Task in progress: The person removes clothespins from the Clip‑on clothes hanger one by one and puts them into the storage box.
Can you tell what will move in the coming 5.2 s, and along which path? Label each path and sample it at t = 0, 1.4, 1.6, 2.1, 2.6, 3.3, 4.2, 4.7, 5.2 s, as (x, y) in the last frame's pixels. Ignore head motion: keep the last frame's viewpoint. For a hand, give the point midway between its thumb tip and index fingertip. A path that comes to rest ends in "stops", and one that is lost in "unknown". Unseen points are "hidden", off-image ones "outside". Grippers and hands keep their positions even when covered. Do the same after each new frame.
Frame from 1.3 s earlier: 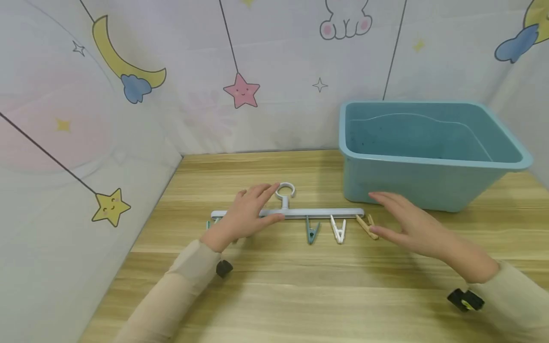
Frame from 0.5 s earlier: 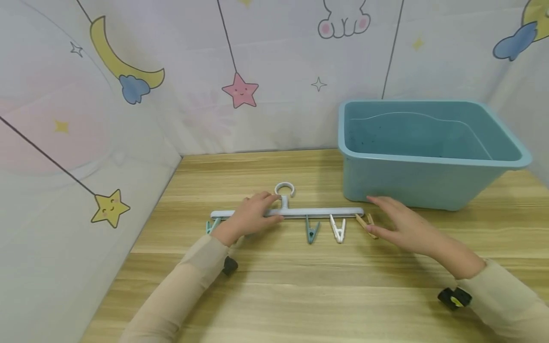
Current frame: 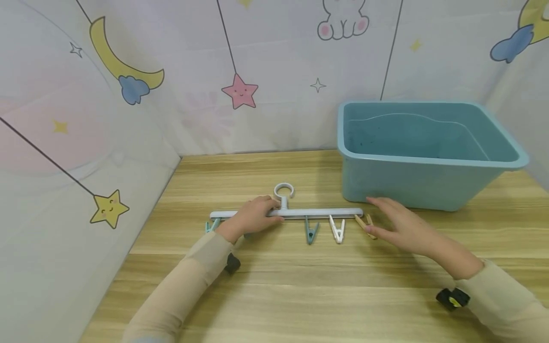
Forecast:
white clip-on clothes hanger: (286, 212) (284, 213) (283, 211) (282, 208) (282, 206) (284, 203) (285, 196) (285, 190) (285, 181)
beige clothespin: (366, 227) (366, 226) (365, 224) (360, 221) (358, 220) (365, 218) (371, 210) (375, 204) (382, 194)
white clothespin: (338, 231) (338, 230) (338, 229) (336, 224) (335, 222) (341, 220) (346, 212) (347, 206) (351, 196)
dark teal clothespin: (311, 232) (311, 232) (311, 231) (312, 227) (309, 223) (313, 219) (316, 211) (317, 204) (319, 196)
left hand: (278, 211) (275, 213) (274, 213) (272, 211) (272, 208) (274, 206) (273, 198) (272, 191) (273, 183)

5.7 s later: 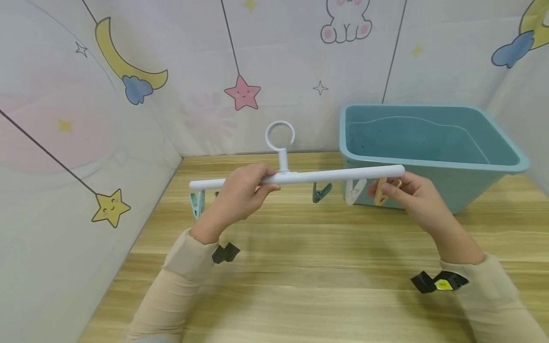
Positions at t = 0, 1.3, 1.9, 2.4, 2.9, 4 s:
beige clothespin: (384, 191) (390, 182) (389, 183) (394, 185) (401, 178) (404, 175)
white clothespin: (353, 191) (353, 184) (352, 187) (352, 188) (354, 185) (351, 179)
right hand: (372, 188) (376, 178) (373, 179) (375, 182) (377, 177) (379, 173)

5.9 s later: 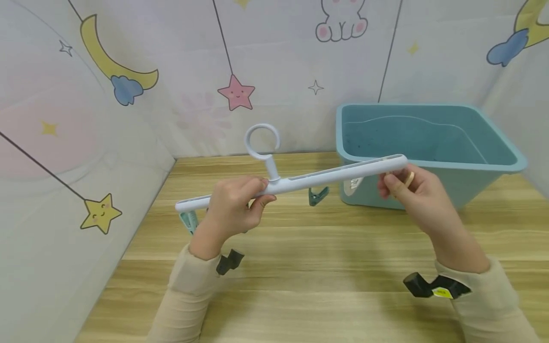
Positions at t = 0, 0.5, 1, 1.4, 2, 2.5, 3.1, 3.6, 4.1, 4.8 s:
white clip-on clothes hanger: (280, 185) (280, 186) (281, 184) (277, 180) (270, 175) stops
beige clothespin: (406, 181) (404, 185) (404, 182) (407, 174) (408, 150) (406, 133) (401, 140) (394, 142) hidden hidden
white clothespin: (352, 186) (351, 184) (350, 182) (348, 178) (340, 168) (339, 168) (338, 168) stops
dark teal clothespin: (317, 197) (318, 195) (318, 193) (315, 189) (307, 182) stops
left hand: (266, 194) (267, 194) (268, 192) (265, 188) (258, 183) stops
right hand: (374, 179) (380, 178) (382, 173) (382, 170) (392, 149) (391, 133) (387, 143) (383, 148) (383, 151) (386, 153)

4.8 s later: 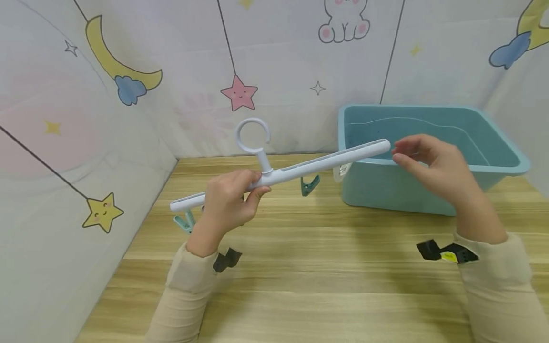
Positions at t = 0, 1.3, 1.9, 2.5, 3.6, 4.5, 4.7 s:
white clip-on clothes hanger: (272, 177) (277, 180) (280, 183) stops
white clothespin: (341, 172) (349, 178) (352, 181) (355, 185) (353, 190) stops
dark teal clothespin: (309, 186) (314, 191) (318, 194) stops
left hand: (261, 184) (266, 187) (268, 188) stops
right hand: (388, 154) (367, 169) (350, 175) (342, 182) stops

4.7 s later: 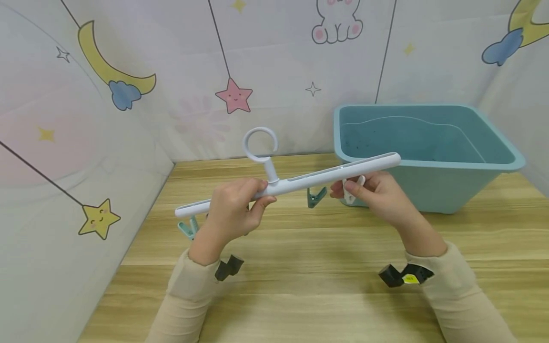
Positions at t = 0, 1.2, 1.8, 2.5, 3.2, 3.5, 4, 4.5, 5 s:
white clip-on clothes hanger: (278, 187) (279, 186) (284, 185) (287, 182) (278, 176) (274, 174) (270, 173) stops
white clothespin: (351, 191) (359, 183) (365, 180) (365, 173) (365, 167) (374, 159) (381, 144) (378, 140) (371, 138)
dark teal clothespin: (316, 198) (316, 195) (321, 191) (323, 185) (316, 179) (313, 177) (310, 176) stops
left hand: (267, 193) (267, 193) (274, 192) (278, 190) (268, 184) (265, 182) (261, 181) stops
right hand: (334, 185) (337, 182) (345, 174) (345, 163) (348, 163) (356, 154) (365, 140) (363, 134) (359, 138)

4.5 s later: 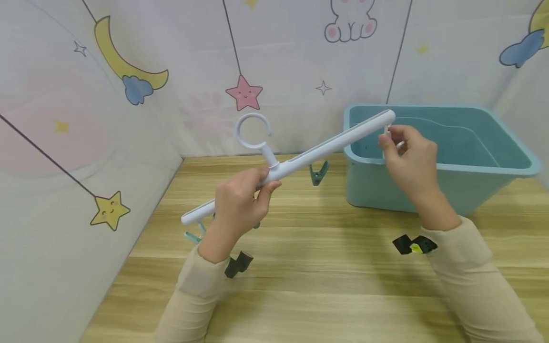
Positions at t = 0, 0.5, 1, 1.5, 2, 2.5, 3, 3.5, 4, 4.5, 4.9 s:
white clip-on clothes hanger: (279, 171) (279, 171) (279, 173) (282, 174) (282, 175) (287, 177) (291, 180) (293, 182) (295, 183) stops
white clothespin: (389, 141) (382, 139) (377, 142) hidden hidden hidden hidden hidden hidden hidden hidden
dark teal clothespin: (318, 174) (318, 175) (319, 177) (322, 179) (322, 179) (326, 184) (330, 187) (333, 188) (335, 193) (339, 195) (340, 196)
left hand: (269, 178) (269, 179) (270, 180) (273, 181) (273, 180) (278, 184) (280, 187) (283, 188) (284, 189) stops
right hand: (375, 134) (370, 139) (367, 145) (367, 147) (367, 151) (355, 165) (336, 179) (322, 188) (319, 191) (323, 192) (323, 193)

